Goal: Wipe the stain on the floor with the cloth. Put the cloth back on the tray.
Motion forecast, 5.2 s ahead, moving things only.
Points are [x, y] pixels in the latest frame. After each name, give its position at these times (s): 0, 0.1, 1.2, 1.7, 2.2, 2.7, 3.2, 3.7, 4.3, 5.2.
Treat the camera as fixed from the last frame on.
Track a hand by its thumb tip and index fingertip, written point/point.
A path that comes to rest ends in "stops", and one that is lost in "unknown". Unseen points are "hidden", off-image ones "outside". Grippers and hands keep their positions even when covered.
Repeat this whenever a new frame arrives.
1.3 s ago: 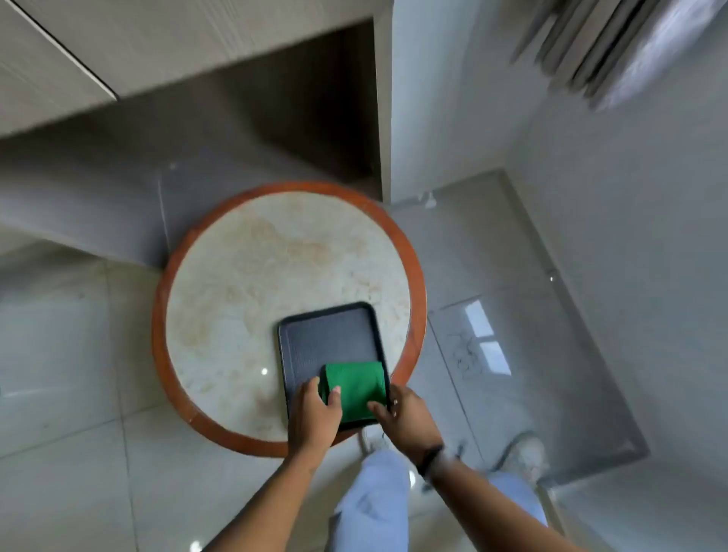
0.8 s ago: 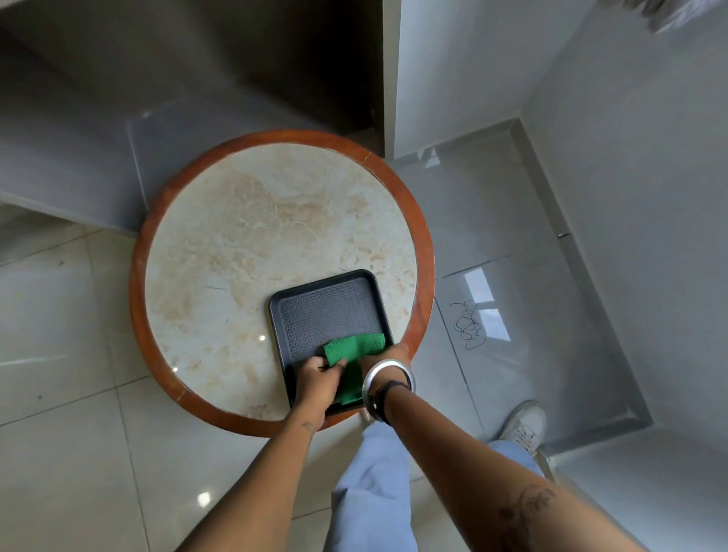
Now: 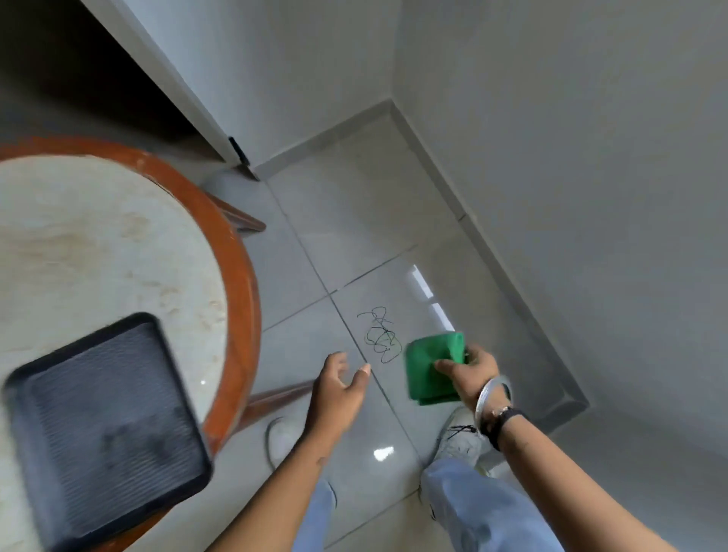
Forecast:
folded green cloth: [433, 368] [445, 347] [405, 320] [379, 337] [402, 304] [369, 314] [358, 315] [372, 330] [402, 348] [232, 379]
left hand: [368, 368]/[347, 357] [368, 371]/[341, 348] [366, 385]/[338, 332] [365, 385]/[339, 332] [365, 385]/[339, 332] [365, 385]/[338, 332] [365, 384]/[334, 332] [363, 384]/[332, 332] [344, 376]/[339, 339] [201, 396]/[210, 386]
right hand: [441, 365]/[445, 354] [447, 354]/[452, 344] [384, 365]/[391, 336] [385, 366]/[378, 338] [378, 335]/[389, 310] [365, 348]/[367, 323] [363, 351]/[361, 325] [374, 363]/[369, 341] [407, 376]/[401, 353] [246, 383]/[236, 390]

